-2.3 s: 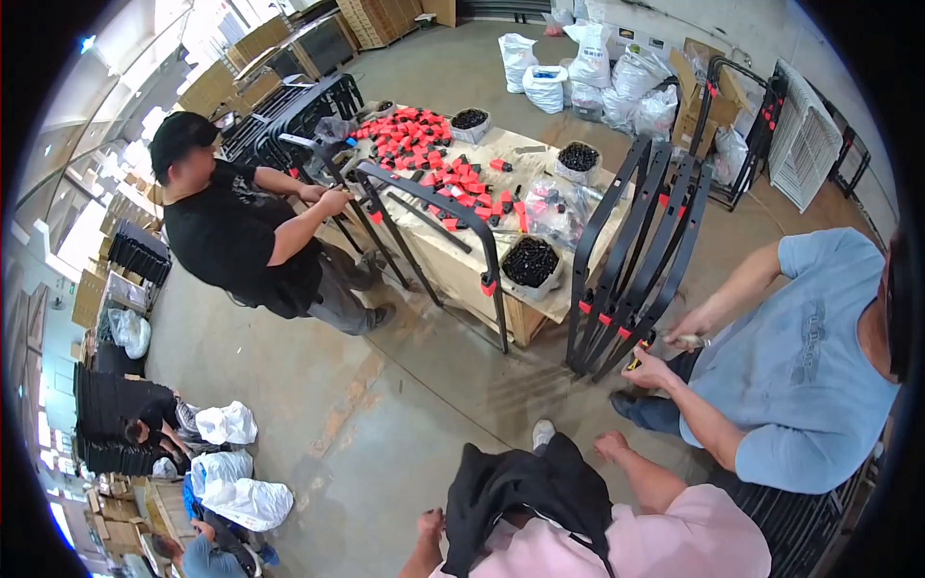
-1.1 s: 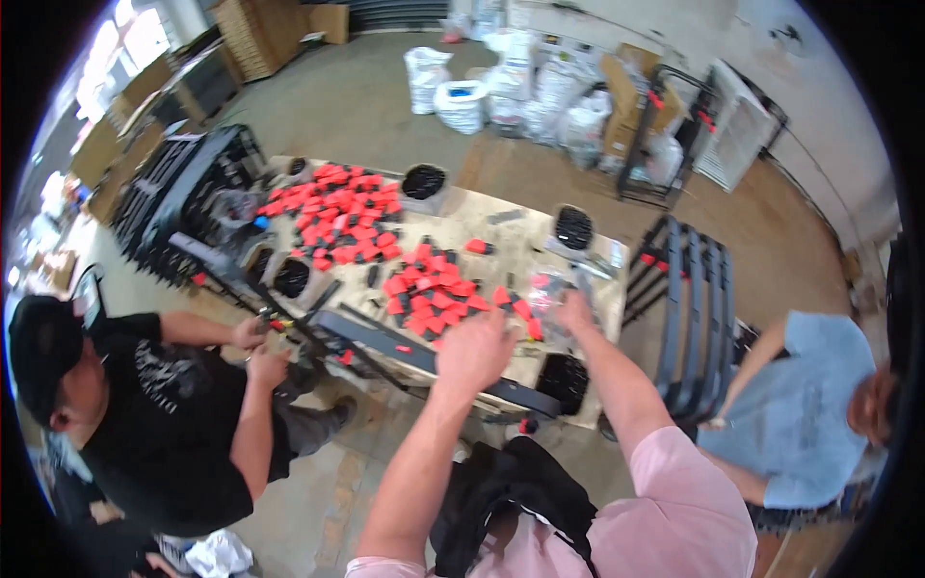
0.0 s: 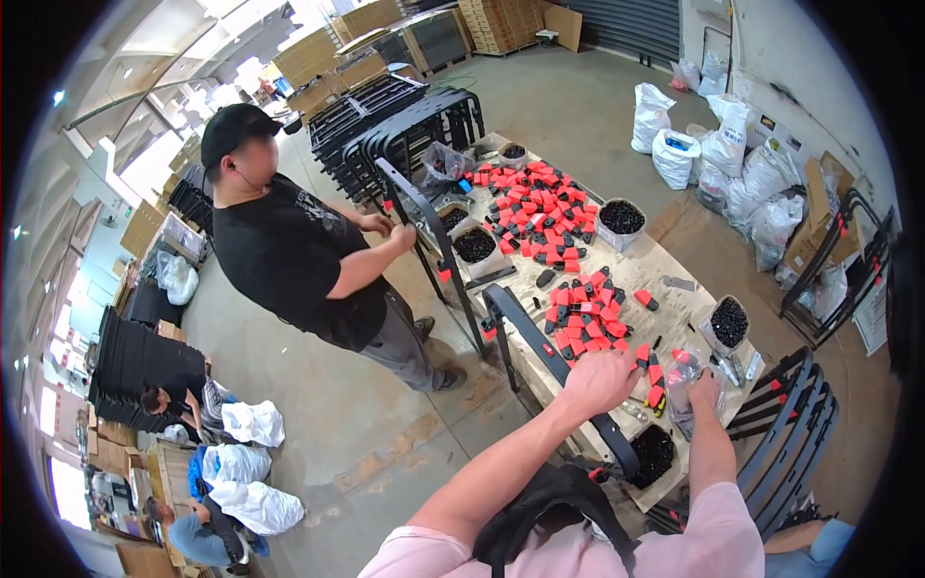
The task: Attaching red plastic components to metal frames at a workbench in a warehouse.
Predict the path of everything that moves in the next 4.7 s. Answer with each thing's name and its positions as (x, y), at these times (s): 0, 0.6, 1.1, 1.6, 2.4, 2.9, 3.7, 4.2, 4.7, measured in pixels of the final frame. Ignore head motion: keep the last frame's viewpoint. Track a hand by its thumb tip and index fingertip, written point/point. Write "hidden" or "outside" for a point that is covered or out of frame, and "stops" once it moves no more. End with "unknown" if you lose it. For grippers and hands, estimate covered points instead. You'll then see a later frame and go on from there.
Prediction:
small black and red plastic latch: hidden hidden hidden hidden hidden (679, 358) (644, 394) stops
left hand: (637, 374)/(623, 366) (642, 370)/(628, 363) (644, 371)/(629, 369) (647, 371)/(630, 368) (643, 373)/(632, 367) (639, 372)/(636, 353) (633, 389)/(642, 376) (645, 393)/(645, 383) (643, 387)/(640, 376)
right hand: (694, 387)/(705, 373) (694, 386)/(703, 376) (692, 389)/(699, 377) (700, 393)/(701, 390) (692, 395)/(700, 387) (678, 370)/(685, 346) (635, 408)/(651, 384) (630, 401)/(646, 386) (632, 393)/(645, 381)

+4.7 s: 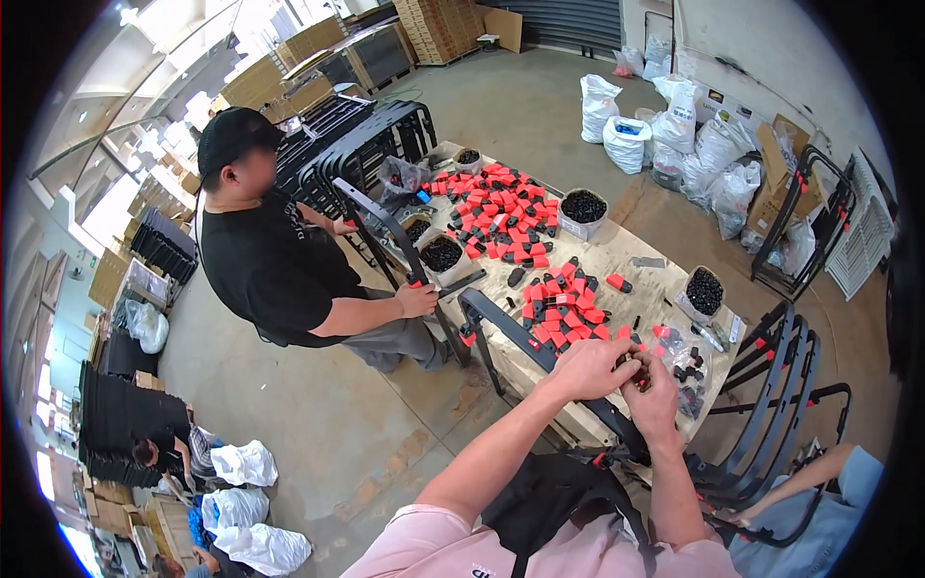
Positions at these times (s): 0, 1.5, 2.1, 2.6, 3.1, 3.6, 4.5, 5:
black U-shaped metal frame with red clips: (541, 354) (541, 354) (541, 354) (569, 379) (594, 423) (735, 538) stops
small black and red plastic latch: (636, 367) (621, 373) hidden hidden hidden hidden (602, 343) (596, 351)
left hand: (636, 365)/(630, 355) (621, 367)/(623, 358) (559, 347)/(568, 346) (434, 552)/(426, 554) (476, 457)/(479, 455) (591, 319)/(590, 308) (591, 326)/(575, 317) (597, 335)/(581, 334)
right hand: (625, 374)/(636, 360) (612, 388)/(630, 373) (598, 378)/(616, 368) (608, 374)/(626, 362) (602, 371)/(622, 359) (608, 371)/(624, 369) (611, 366)/(621, 361) (598, 370)/(611, 360)

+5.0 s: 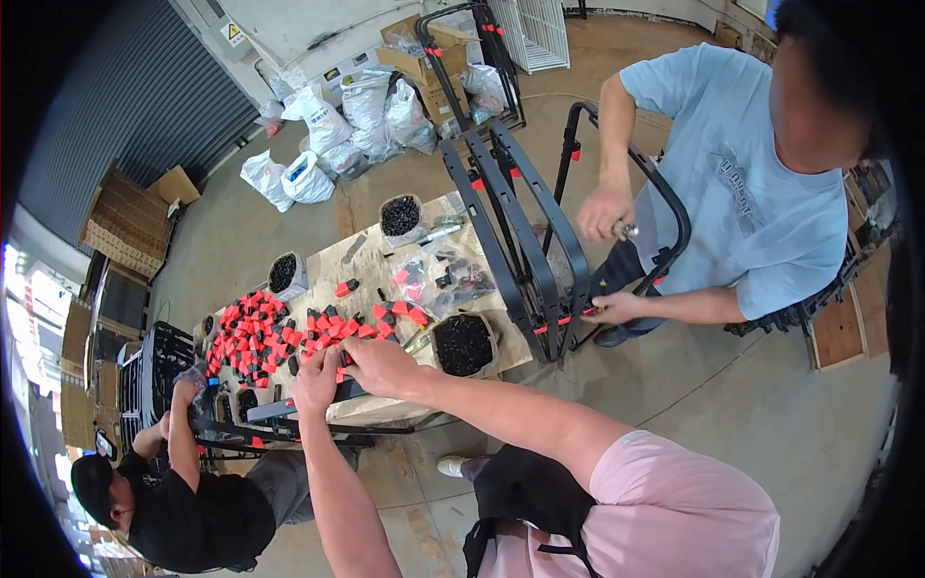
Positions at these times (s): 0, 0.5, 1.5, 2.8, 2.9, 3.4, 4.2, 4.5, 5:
black U-shaped metal frame with red clips: (344, 390) (344, 390) (344, 390) (283, 432) (284, 428) (291, 417) (311, 407) (322, 397) (324, 396)
black U-shaped metal frame with red clips: (224, 431) (224, 431) (224, 431) (344, 435) (346, 430) (349, 416) (343, 414) (349, 423) (342, 411)
left hand: (331, 349)/(332, 358) (346, 350)/(343, 354) (334, 358)/(340, 354) (316, 443)/(332, 422) (316, 436)/(331, 416) (323, 414)/(328, 397) (320, 405)/(328, 392) (311, 414)/(318, 401) (319, 408)/(341, 404)
right hand: (351, 367)/(352, 352) (355, 362)/(359, 349) (343, 371)/(349, 353) (358, 356)/(364, 337) (359, 356)/(365, 337) (360, 359)/(366, 339) (352, 366)/(359, 343) stops

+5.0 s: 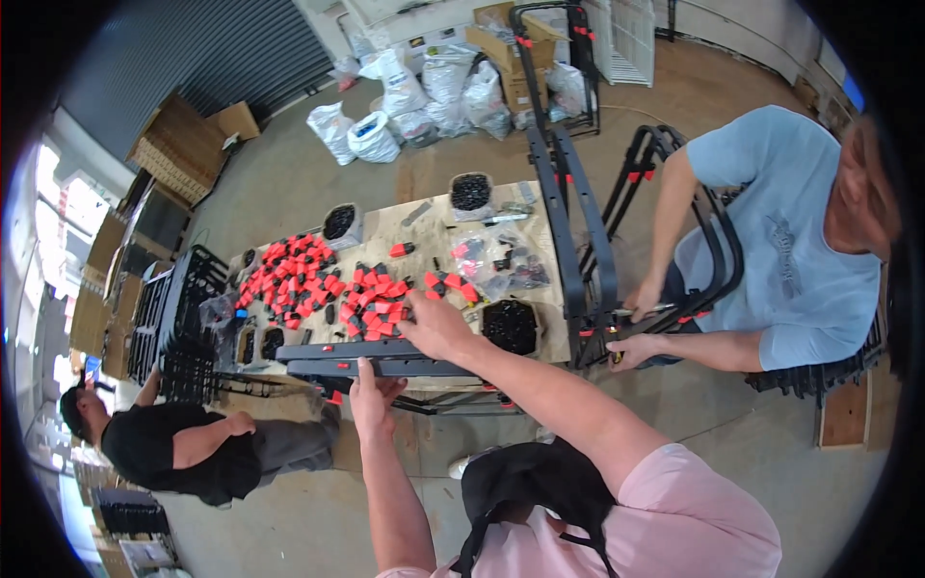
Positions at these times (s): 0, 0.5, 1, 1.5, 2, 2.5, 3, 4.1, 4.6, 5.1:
black U-shaped metal frame with red clips: (369, 350) (341, 352) stops
black U-shaped metal frame with red clips: (379, 368) (342, 368) stops
left hand: (355, 361)/(377, 361) (383, 309)/(375, 319) (406, 304)/(404, 316) (405, 301)/(405, 310) (405, 302)/(404, 307) (407, 302)/(406, 306) (401, 306)/(400, 311) (387, 303)/(376, 294) (400, 305)/(393, 300) (403, 306)/(403, 304)
right hand: (399, 325)/(410, 307) (413, 323)/(420, 304) (412, 316)/(414, 300) (415, 314)/(420, 298) (412, 315)/(418, 300) (412, 316)/(418, 300) (409, 319)/(413, 303) (389, 311)/(396, 306) (400, 323)/(403, 308) (408, 320)/(417, 301)

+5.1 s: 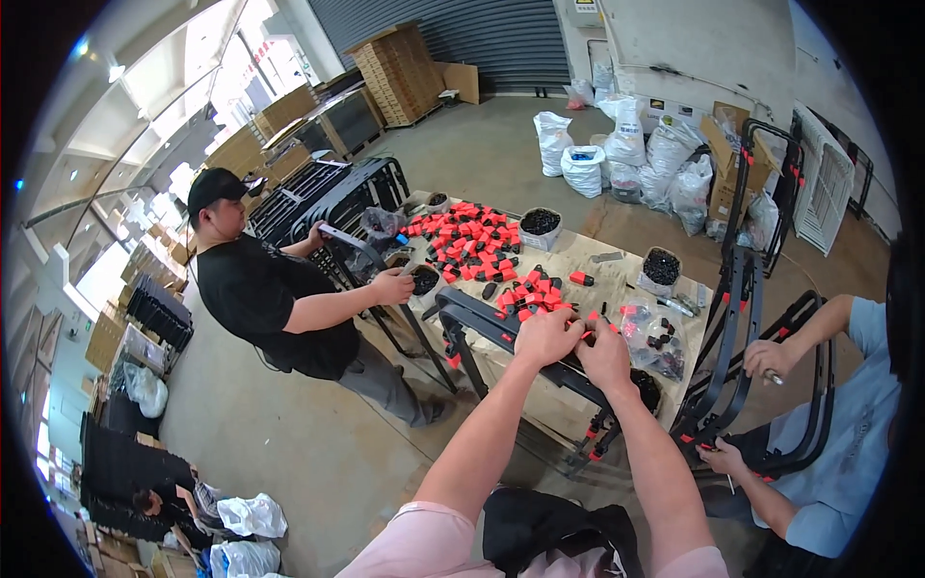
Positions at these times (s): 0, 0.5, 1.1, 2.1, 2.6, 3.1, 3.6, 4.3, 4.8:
small black and red plastic latch: (587, 335) (586, 336) (578, 331) (663, 348) (647, 353) (696, 341) (743, 322) (737, 322) (738, 328)
left hand: (578, 323)/(574, 322) (580, 324)/(574, 322) (567, 317)/(562, 322) (579, 337)/(577, 338) (649, 348)/(644, 352) (663, 351)/(660, 366) (665, 350)/(660, 363) (732, 327)/(727, 348) (740, 329)/(736, 357)
right hand: (574, 337)/(587, 327) (577, 338)/(588, 327) (566, 339)/(578, 329) (655, 367)/(668, 344) (639, 371)/(660, 352) (690, 357)/(703, 341) (742, 332)/(744, 317) (740, 334)/(741, 323) (742, 320)/(744, 326)

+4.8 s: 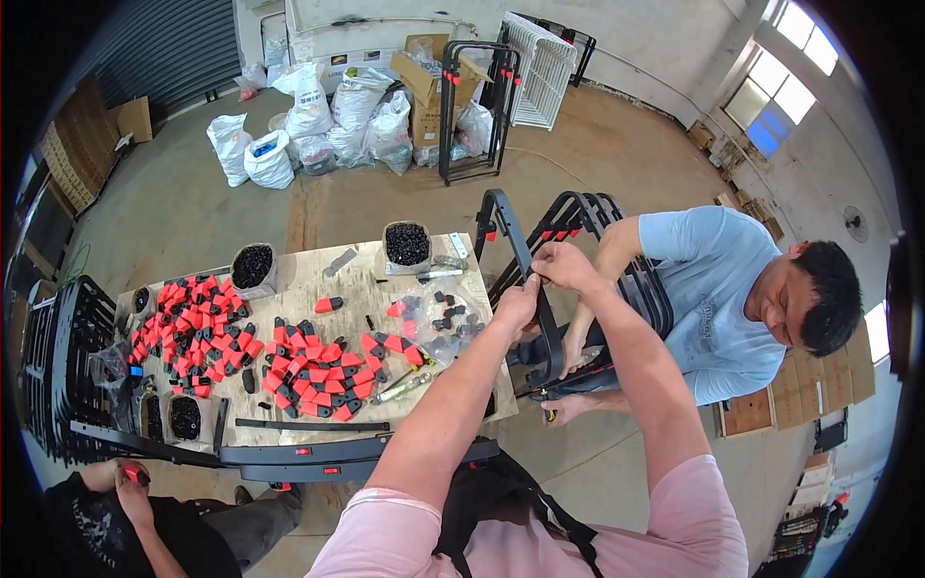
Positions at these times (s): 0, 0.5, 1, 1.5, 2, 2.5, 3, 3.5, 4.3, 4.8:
small black and red plastic latch: hidden hidden hidden hidden hidden (436, 315) (434, 344) (476, 364) (481, 374) (468, 370)
left hand: (535, 274)/(543, 299) (535, 275)/(544, 304) (534, 278)/(541, 305) (495, 309)/(478, 317) (386, 390)/(375, 391) (392, 391)/(380, 388) (416, 332)/(433, 330) (462, 356)/(472, 364) (461, 365)/(474, 373) (446, 354)/(461, 367)
right hand: (533, 264)/(536, 267) (529, 267)/(535, 280) (527, 269)/(533, 279) (525, 258)/(535, 258) (440, 318)/(437, 315) (438, 326)/(433, 319) (441, 362)/(431, 330) (468, 384)/(474, 353) (477, 390)/(485, 359) (466, 386)/(478, 360)

